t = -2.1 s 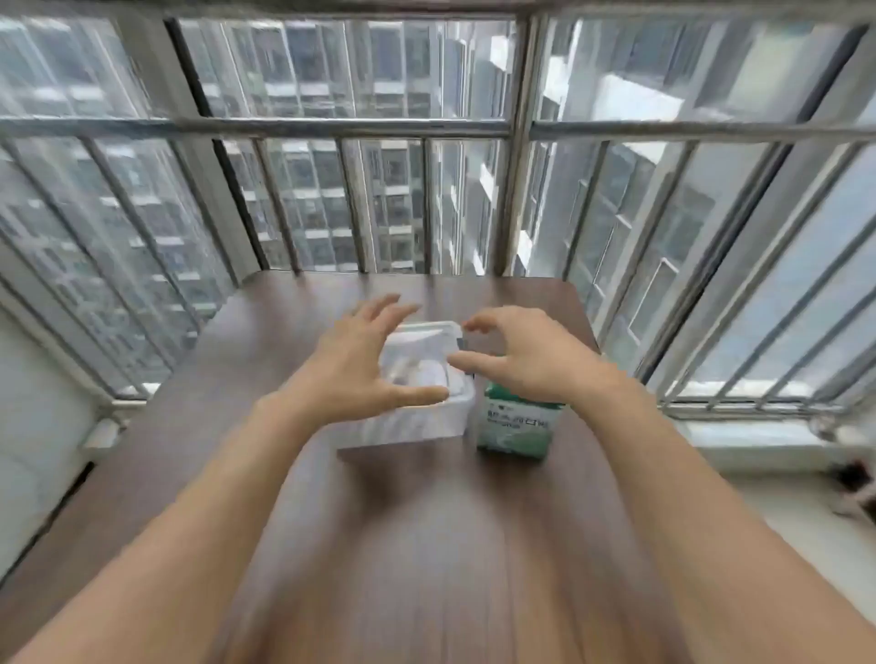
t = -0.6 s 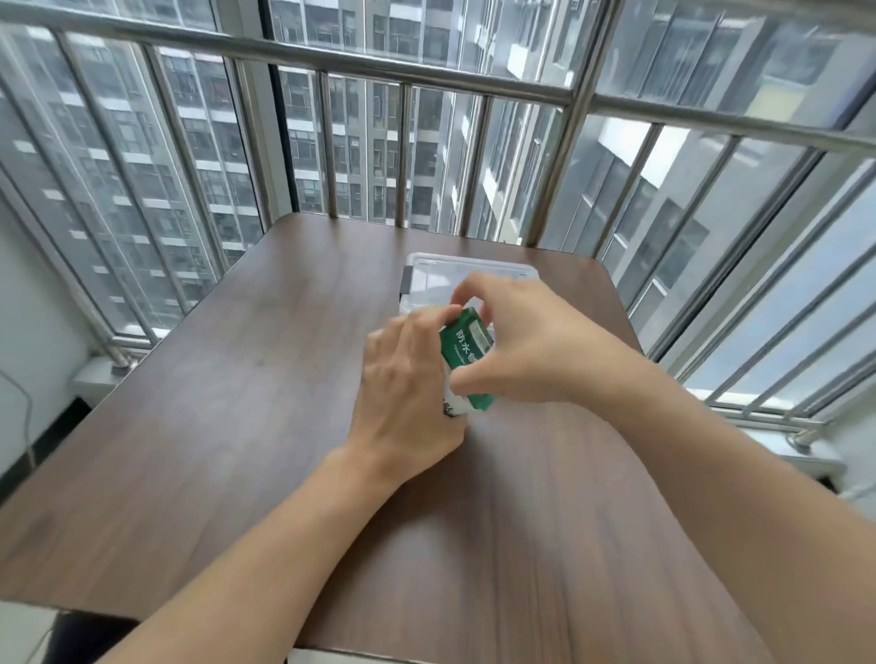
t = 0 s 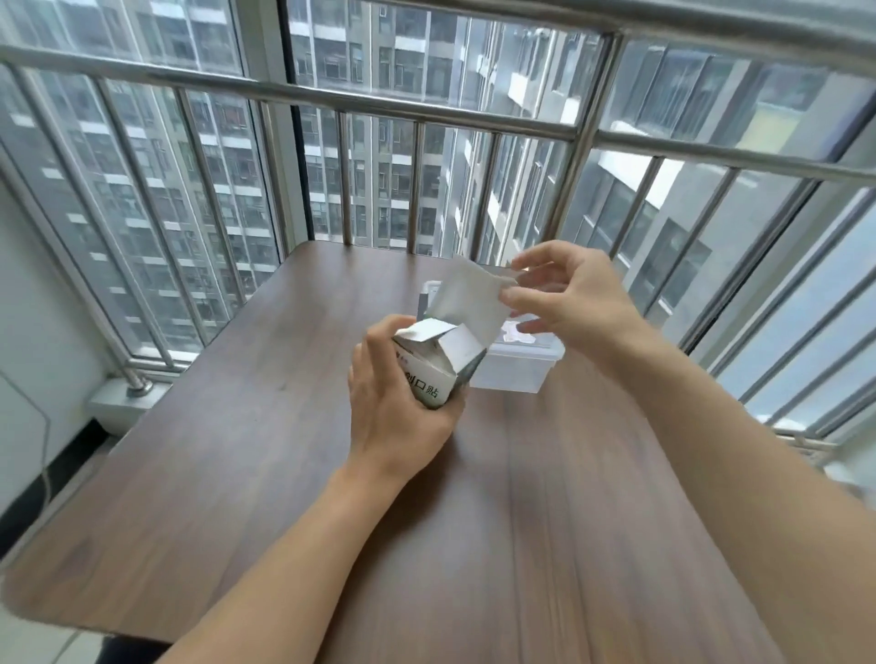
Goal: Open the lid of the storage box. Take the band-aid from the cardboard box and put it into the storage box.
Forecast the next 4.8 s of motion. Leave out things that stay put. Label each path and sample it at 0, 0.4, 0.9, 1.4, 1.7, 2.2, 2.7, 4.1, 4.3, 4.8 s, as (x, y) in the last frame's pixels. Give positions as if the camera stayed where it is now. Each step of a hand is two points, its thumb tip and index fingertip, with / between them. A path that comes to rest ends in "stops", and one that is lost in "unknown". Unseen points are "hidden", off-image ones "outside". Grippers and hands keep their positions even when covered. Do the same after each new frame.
green and white cardboard band-aid box: (438, 361) (323, 330) (311, 355) (311, 355) (311, 355) (311, 355) (311, 355) (349, 375) (353, 382) (353, 385)
clear plastic lid with sticker: (506, 326) (506, 326) (506, 326) (506, 326) (511, 328) (572, 292) (573, 336) stops
left hand: (464, 381)/(412, 325) (376, 343)/(291, 316) (459, 309)/(444, 329) (428, 316)/(430, 319) (439, 332)/(449, 323) (429, 330)/(442, 323) (443, 294)/(435, 269) (322, 331)/(315, 310) (326, 334)/(322, 312) (322, 338)/(323, 313)
right hand: (507, 298)/(514, 279) (448, 308)/(447, 297) (564, 326)/(578, 358) (572, 303)/(579, 311) (516, 386)/(499, 293) (550, 301)/(546, 303) (593, 275)/(590, 283) (379, 296)/(346, 301) (352, 308)/(331, 310) (331, 306)/(326, 305)

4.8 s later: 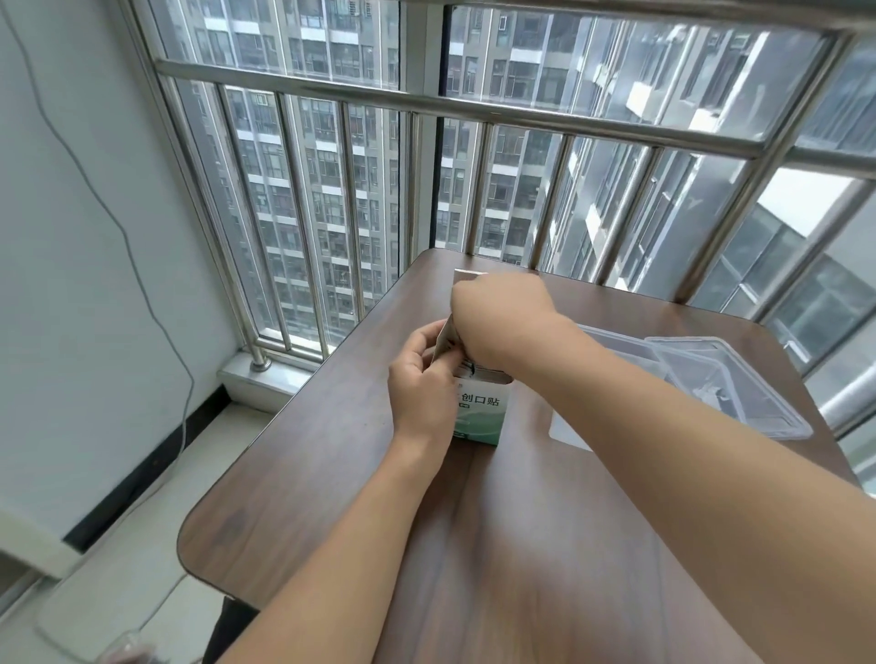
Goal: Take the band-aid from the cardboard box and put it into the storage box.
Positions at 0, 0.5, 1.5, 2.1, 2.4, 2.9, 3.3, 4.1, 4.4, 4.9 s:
green and white cardboard band-aid box: (478, 403) (444, 360) (464, 361) stops
stack of wrapped band-aids: hidden (532, 286) (665, 410) (666, 416) (667, 411) (639, 409) (635, 407) (647, 400) (656, 402) (656, 390)
left hand: (459, 352)/(464, 326) (419, 307)/(405, 294) (679, 425)/(699, 400) (683, 437)/(687, 411) (668, 418)/(689, 410) (662, 440)/(640, 408) (639, 436)/(633, 408) (629, 424)/(627, 430) (661, 414)/(646, 434) (650, 384)/(655, 393)
right hand: (474, 321)/(476, 321) (556, 280)/(559, 305) (611, 468)/(633, 330) (652, 401)/(646, 353) (668, 391)/(655, 360) (638, 411)/(640, 380) (642, 402)/(634, 372) (644, 397)/(654, 349) (654, 390)/(660, 353) (656, 376)/(645, 369)

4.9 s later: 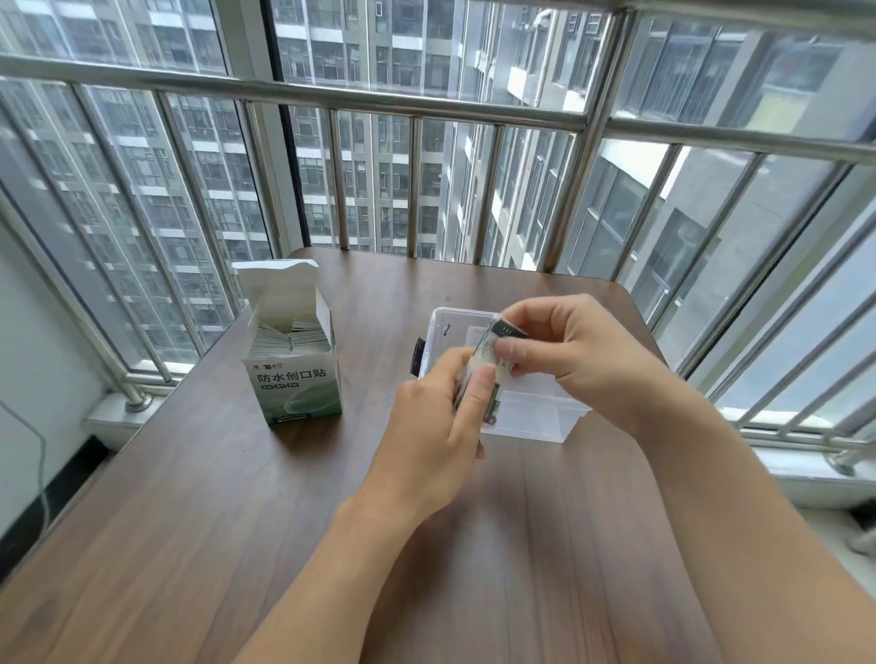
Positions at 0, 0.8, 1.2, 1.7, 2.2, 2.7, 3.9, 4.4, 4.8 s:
green and white cardboard band-aid box: (294, 370) (294, 370) (294, 370) (294, 370) (309, 366) (312, 369) (317, 368) (308, 365) (301, 362)
stack of wrapped band-aids: (489, 366) (453, 390) stops
stack of wrapped band-aids: hidden hidden hidden hidden hidden hidden hidden (330, 265) (423, 373)
left hand: (489, 360)/(500, 367) (447, 380)/(441, 336) (450, 378)/(439, 340) (271, 317)/(246, 294) (265, 341)/(270, 308) (260, 348)/(273, 318) (270, 343)/(278, 316) (262, 333)/(259, 320) (421, 326)/(461, 383)
right hand: (500, 349)/(492, 345) (450, 378)/(456, 361) (451, 375)/(470, 363) (336, 300)/(320, 295) (345, 299)/(326, 303) (341, 309)/(327, 297) (339, 311)/(324, 303) (368, 260)/(364, 257) (459, 360)/(444, 354)

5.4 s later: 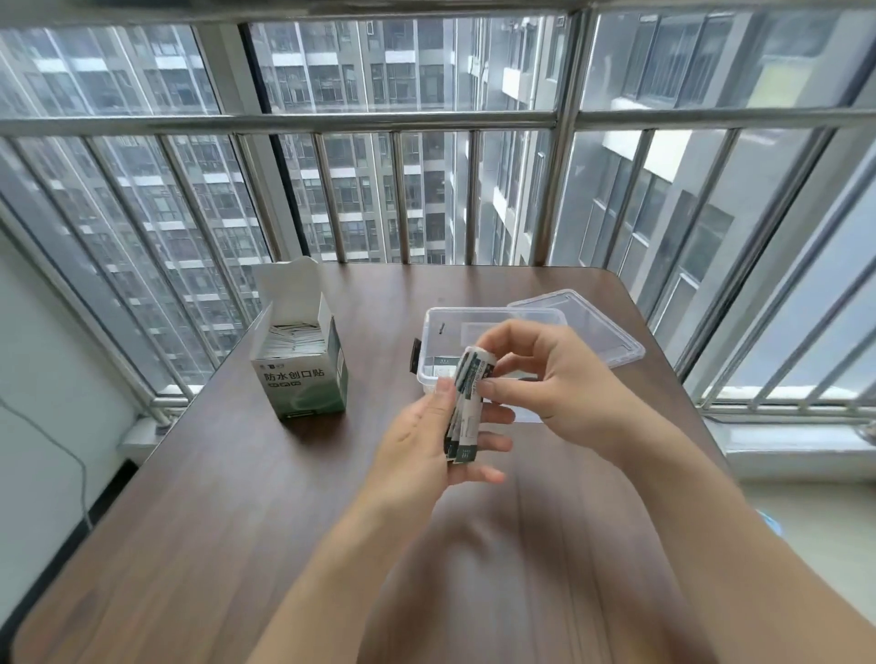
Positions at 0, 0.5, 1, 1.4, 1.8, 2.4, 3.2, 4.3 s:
green and white cardboard band-aid box: (301, 368) (301, 368) (301, 368) (301, 368) (301, 368) (301, 368) (301, 368) (319, 382)
stack of wrapped band-aids: (467, 404) (470, 404) (475, 404) (476, 395) (478, 383) (480, 378) (474, 387) (469, 391)
left hand: (451, 373)/(498, 392) (462, 383)/(498, 385) (463, 379)/(504, 371) (494, 405)/(510, 405) (497, 418)/(507, 409) (456, 420)/(429, 349) (455, 421)/(435, 353) (263, 338)/(294, 341)
right hand: (476, 390)/(476, 367) (485, 385)/(468, 347) (489, 393)/(468, 363) (495, 380)/(466, 357) (487, 374)/(480, 368) (488, 359)/(486, 351) (496, 368)/(492, 357) (296, 340)/(320, 341)

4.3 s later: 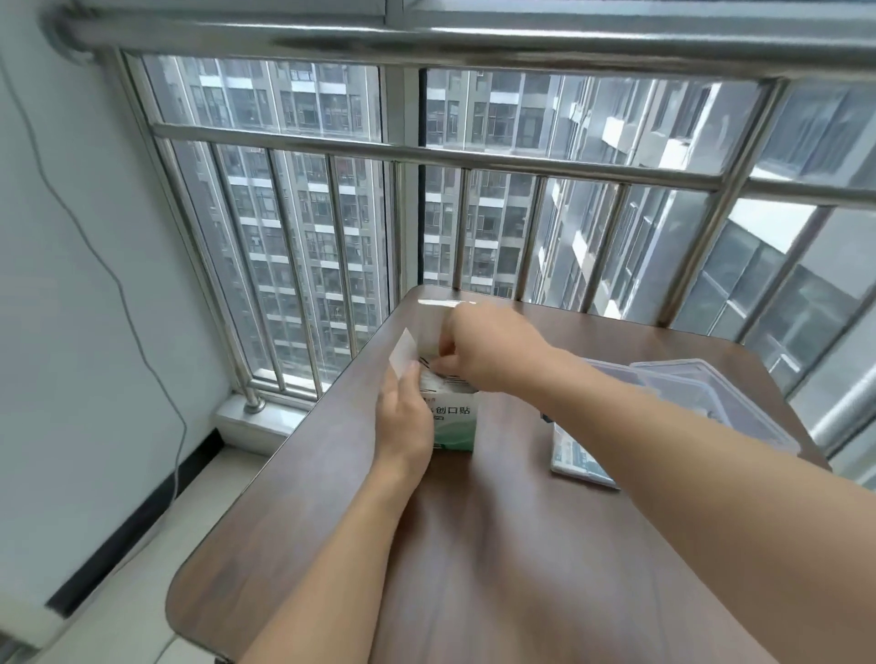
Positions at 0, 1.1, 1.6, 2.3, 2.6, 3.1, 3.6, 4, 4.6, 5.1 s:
thick stack of wrapped band-aids: hidden (455, 340) (537, 309) (422, 474) (431, 500) (479, 497) (525, 478) (571, 471) (600, 510) (605, 526)
single wrapped band-aid: hidden hidden hidden (489, 543) (489, 552) (545, 586) (603, 606) (669, 501) (639, 528) (634, 529)
left hand: (412, 356)/(428, 362) (422, 350)/(440, 352) (416, 323)/(406, 294) (410, 424)/(419, 417) (416, 441)/(442, 445) (462, 441)/(501, 452) (529, 444)/(554, 453) (586, 435)/(597, 433) (588, 442)/(629, 460) (638, 460)/(669, 490)
right hand: (437, 364)/(465, 370) (455, 311)/(461, 327) (563, 283)/(556, 286) (482, 451)/(487, 474) (468, 584)/(481, 497) (521, 603)/(530, 529) (609, 581)/(624, 560) (654, 445)/(656, 453) (617, 472)/(616, 433) (609, 471)/(615, 442)

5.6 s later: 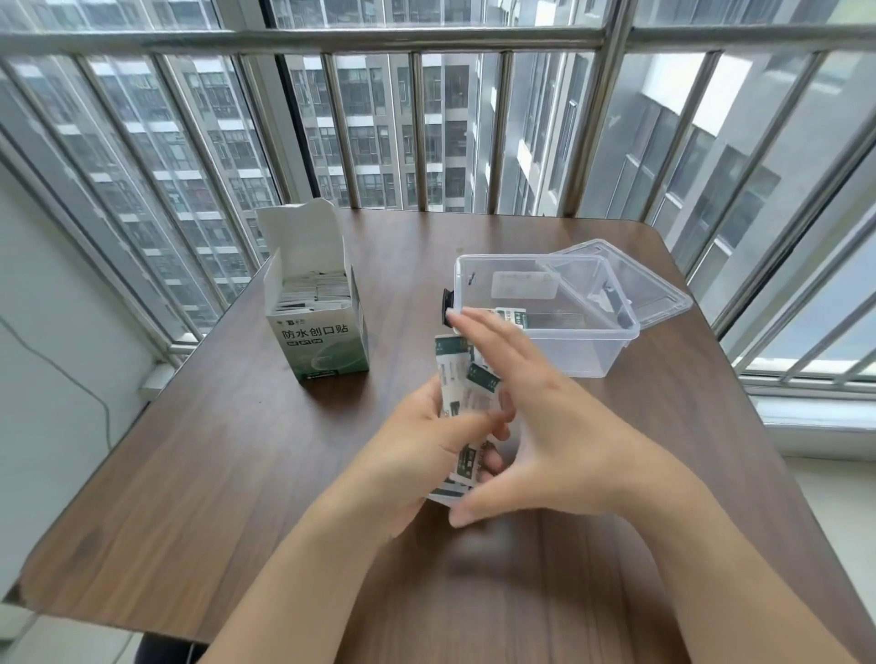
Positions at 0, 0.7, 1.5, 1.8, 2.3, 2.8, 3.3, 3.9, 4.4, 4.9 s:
thick stack of wrapped band-aids: (464, 416) (457, 406) (463, 401) (456, 428) (510, 370) (534, 354) (540, 348) (581, 253) (579, 328) (578, 329)
left hand: (503, 421)/(505, 404) (503, 398)/(460, 330) (481, 377)/(519, 376) (508, 448)/(507, 410) (523, 422)/(548, 340) (539, 377)/(538, 317) (573, 400)/(556, 341) (481, 336)/(458, 291) (494, 381)/(485, 322) (495, 382)/(486, 324)
right hand: (456, 521)/(442, 318) (441, 487)/(435, 327) (455, 464)/(438, 309) (435, 520)/(413, 342) (527, 354)/(500, 341) (520, 333)/(506, 337) (531, 356)/(512, 343) (591, 250)/(572, 242) (580, 323)/(563, 315) (574, 331)/(559, 320)

